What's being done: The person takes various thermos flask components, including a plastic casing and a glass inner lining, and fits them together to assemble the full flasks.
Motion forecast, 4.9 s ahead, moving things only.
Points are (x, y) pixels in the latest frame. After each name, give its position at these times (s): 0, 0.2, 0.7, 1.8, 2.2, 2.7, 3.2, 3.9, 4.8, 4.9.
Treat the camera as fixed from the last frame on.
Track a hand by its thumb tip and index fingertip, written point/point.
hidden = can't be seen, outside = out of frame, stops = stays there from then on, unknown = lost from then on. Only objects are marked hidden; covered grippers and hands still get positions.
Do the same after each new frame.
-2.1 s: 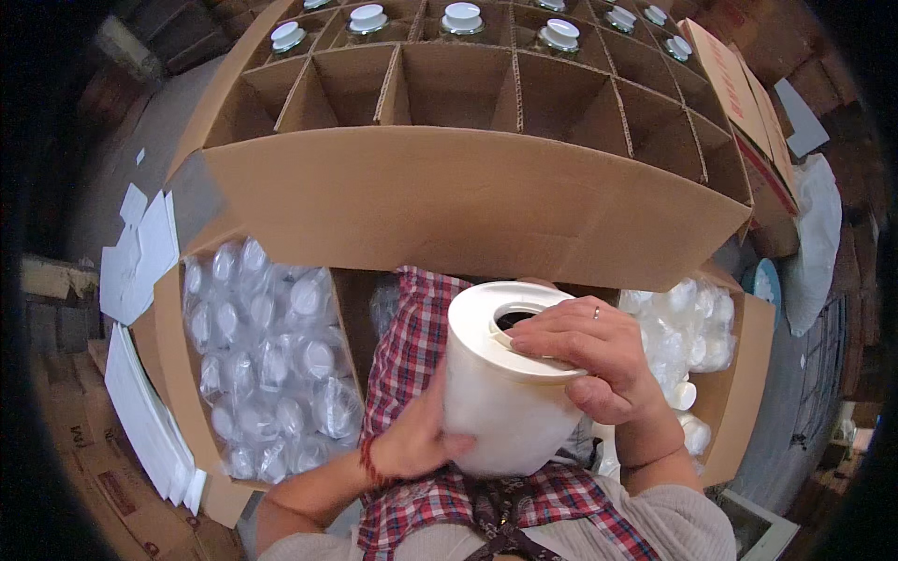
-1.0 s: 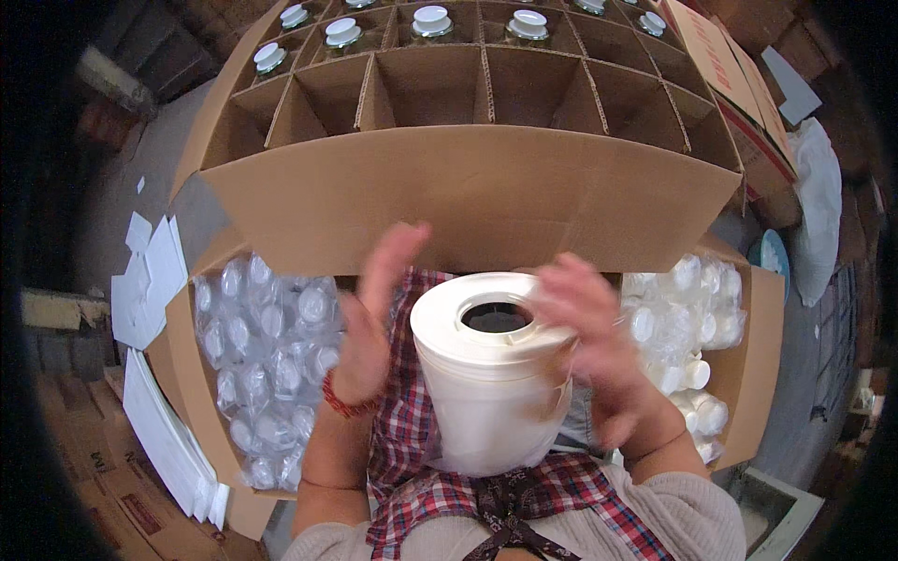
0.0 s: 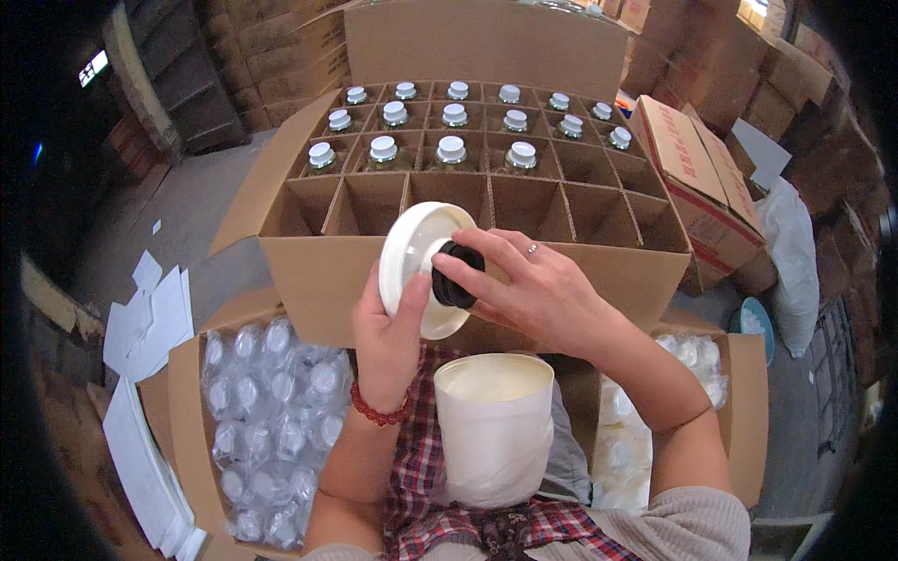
round white base cover with black plug: (429, 269) (438, 244) (442, 236) (352, 237) (356, 239) (386, 328) (372, 351) stops
silvered glass flask liner: (521, 163) (521, 163) (521, 163) (529, 141) (483, 231) (498, 340) (494, 401) (500, 409) (500, 396) (498, 397)
left hand: (416, 274)/(416, 253) (452, 287)/(423, 239) (465, 282)/(431, 224) (388, 244)/(424, 233) (401, 238)/(443, 220) (429, 325)/(454, 295) (406, 337)/(452, 312) (416, 334)/(456, 313) stops
right hand: (481, 312)/(447, 259) (457, 265)/(449, 230) (462, 208)/(443, 217) (525, 131)/(541, 81) (517, 323)/(476, 340) (532, 372)/(496, 278) (495, 406)/(519, 377) (500, 418)/(503, 387) (526, 409)/(521, 380) (525, 404)/(522, 371)

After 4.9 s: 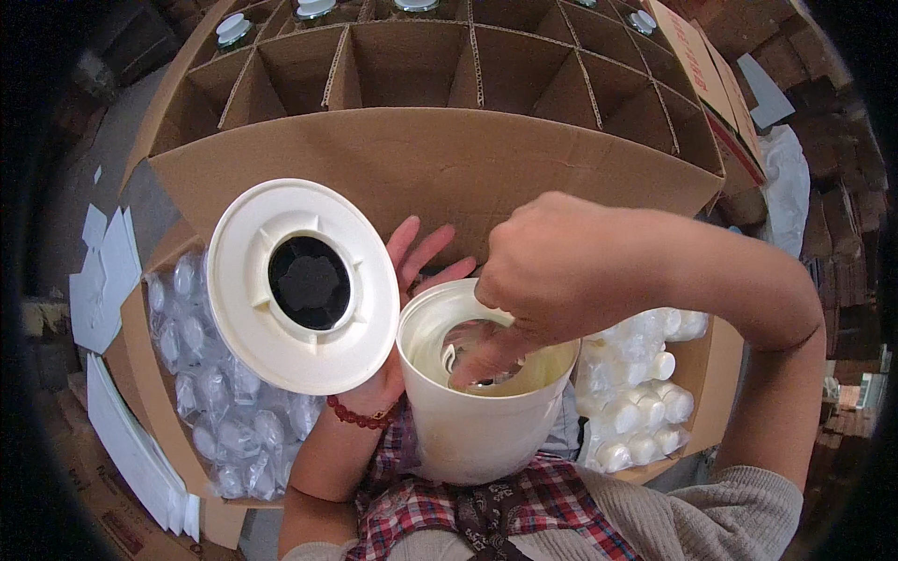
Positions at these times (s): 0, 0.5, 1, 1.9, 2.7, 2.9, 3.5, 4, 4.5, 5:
white plastic thermos casing: (484, 404) (483, 421) (493, 408) (476, 413) (492, 399) (492, 399) (492, 399) (492, 399) (492, 399) (486, 384)
round white base cover with black plug: (303, 285) (312, 298) (350, 237) (489, 313) (600, 236) (625, 254) (618, 242) (621, 251) (676, 129) (626, 77)
silvered glass flask liner: (483, 353) (475, 376) (492, 362) hidden (480, 369) (490, 347) (489, 335) (506, 349) (510, 354) (494, 359)
left hand: (353, 271)/(416, 221) (378, 282)/(422, 225) (310, 260)/(328, 211) (391, 268)/(410, 229) (461, 372)/(500, 313) (454, 403)/(529, 340) (459, 395)/(490, 312) (474, 406)/(485, 333) (483, 394)/(479, 336) (397, 342)/(407, 308)
right hand: (521, 363)/(515, 311) (501, 405)/(504, 355) (523, 280)/(442, 228) (504, 398)/(413, 306) (714, 277)/(555, 165) (735, 284)/(607, 191) (717, 263)/(596, 179) (710, 275)/(590, 195) (709, 168)/(680, 72) (521, 338)/(467, 274)

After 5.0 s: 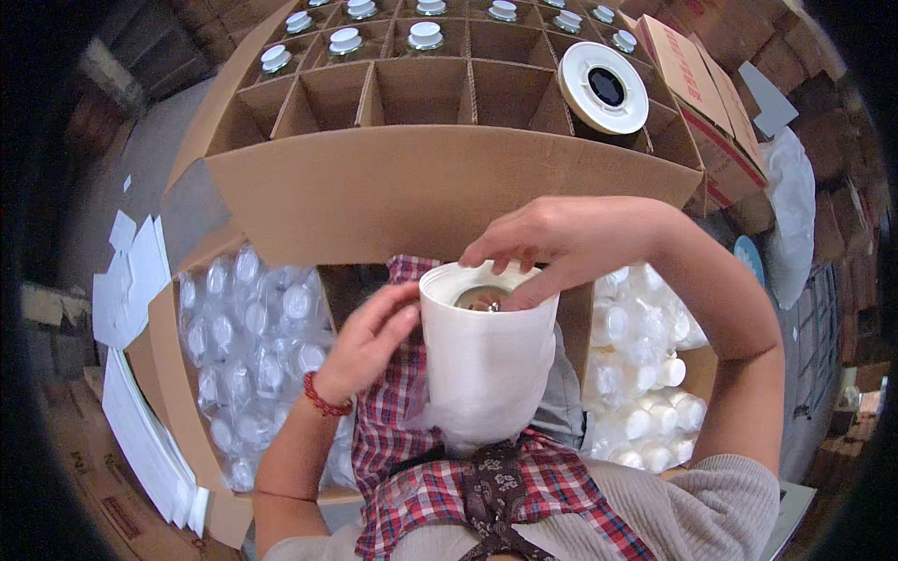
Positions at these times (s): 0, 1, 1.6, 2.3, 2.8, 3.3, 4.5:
white plastic thermos casing: (488, 353) (539, 387) (539, 395) (548, 401) (544, 402) (563, 385) (573, 364)
clear plastic bag: (477, 418) (483, 397) (486, 401) (489, 397) (502, 397) (555, 402) (457, 371)
white thermos cup cap: (474, 438) (437, 422) (434, 425) (457, 440) (465, 438) (522, 394) (514, 417)
left hand: (412, 311)/(422, 288) (460, 446)/(424, 385) (462, 452)/(421, 384) (470, 476)/(434, 407) (478, 473)/(439, 397) (506, 482)/(509, 455) (507, 459)/(516, 389)
right hand: (512, 298)/(470, 250) (578, 411)/(577, 360) (582, 418)/(577, 368) (580, 402)/(575, 369) (577, 400)/(567, 364) (601, 374)/(588, 347) (607, 347)/(586, 324)

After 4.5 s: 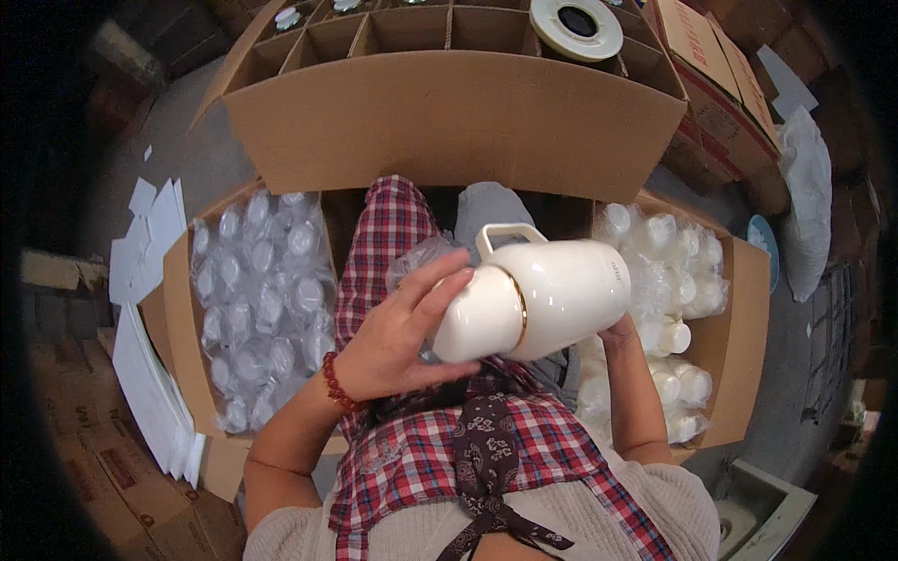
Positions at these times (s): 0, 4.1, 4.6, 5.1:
white plastic thermos casing: (558, 295) (499, 349) (493, 352) (562, 325)
clear plastic bag: (421, 266) (436, 276) stops
white thermos cup cap: (474, 316) (389, 325) stops
left hand: (470, 371)/(471, 276) (439, 382)/(464, 333) (468, 442)/(434, 310) (484, 405)/(446, 301)

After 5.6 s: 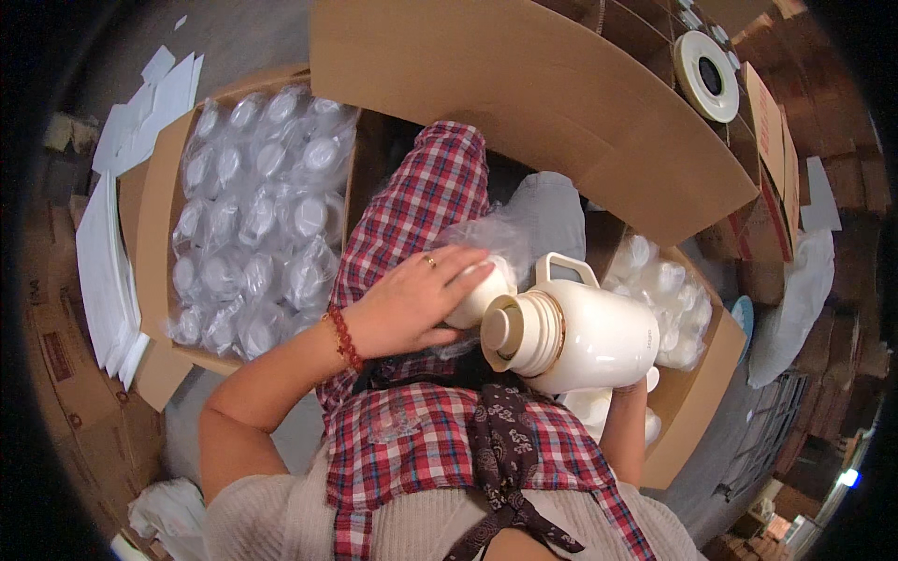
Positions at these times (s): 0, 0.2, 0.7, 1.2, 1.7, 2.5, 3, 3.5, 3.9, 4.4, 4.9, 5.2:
white plastic thermos casing: (586, 337) (583, 334) (581, 323) (535, 259) (532, 273) (533, 303) (552, 294) (548, 315) stops
round white base cover with black plug: (707, 77) (707, 77) (707, 77) (707, 77) (697, 75) (614, 290) (630, 274) (668, 170) (658, 168) (679, 183) (683, 283) (629, 313)
silvered glass flask liner: hidden hidden hidden (583, 208) (569, 250) hidden hidden hidden (621, 315) (621, 315) (600, 318) hidden
white thermos cup cap: (477, 290) (474, 290) (474, 330) (470, 338) (458, 324) (450, 328) hidden hidden hidden hidden hidden hidden
left hand: (455, 337)/(491, 265) (452, 327)/(477, 251) (453, 363)/(472, 294) (482, 186)/(491, 177) (503, 207)/(479, 219) (532, 257)/(500, 258) (545, 288)/(521, 268) (612, 210)/(594, 158) (620, 201)/(663, 146) (606, 194)/(686, 179) (519, 324)/(525, 268) (513, 312)/(514, 282)
right hand: (626, 328)/(615, 299) (612, 339)/(604, 310) (621, 337)/(628, 290) (564, 232)/(559, 205) (663, 56)/(703, 41) (599, 353)/(601, 237) (638, 262)/(626, 212) (749, 196)/(665, 93) (722, 149)/(653, 117) (736, 142)/(682, 117) (689, 359)/(696, 228) (610, 378)/(626, 268)

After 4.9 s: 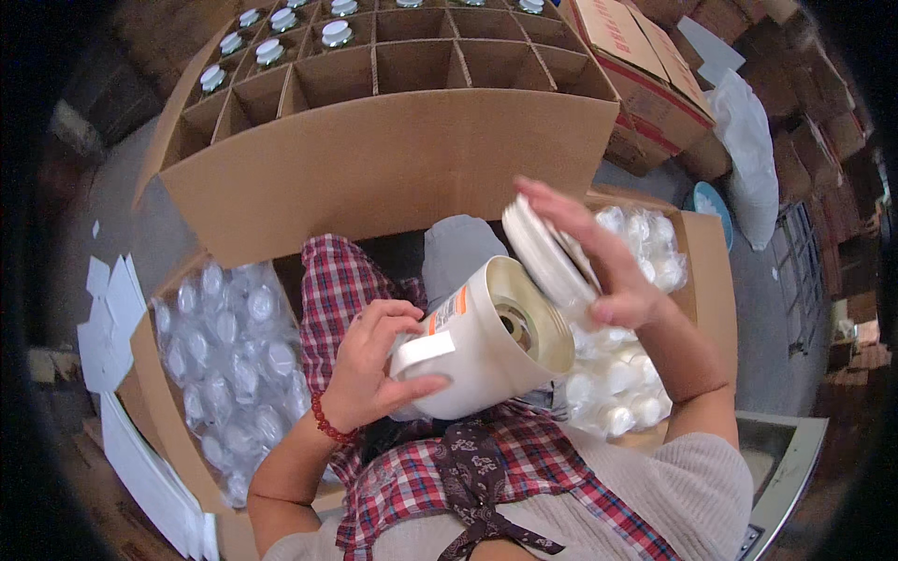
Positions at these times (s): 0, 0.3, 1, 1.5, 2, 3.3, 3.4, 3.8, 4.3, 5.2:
white plastic thermos casing: (477, 344) (473, 345) (470, 350) (432, 398) (466, 360) (463, 346) (464, 348) (466, 354) (484, 339) (465, 372)
round white base cover with black plug: (551, 261) (521, 315) (496, 319) (465, 429) (501, 342) (505, 335) (507, 338) (511, 355) (529, 311) (507, 369)
left hand: (442, 373)/(420, 329) (435, 365)/(428, 340) (437, 378)/(432, 365) (401, 359)/(420, 343) (414, 349)/(420, 329) (409, 343)/(416, 328) (410, 342)/(417, 328) (414, 342)/(422, 322) (465, 395)/(459, 379) (424, 365)/(437, 344)
right hand: (587, 328)/(529, 208) (543, 374)/(495, 281) (505, 351)/(485, 257) (513, 484)/(437, 493) (514, 389)/(474, 297) (534, 347)/(527, 311) (536, 351)/(526, 313) (553, 359)/(511, 345) (523, 303)/(513, 257) (544, 439)/(477, 349)

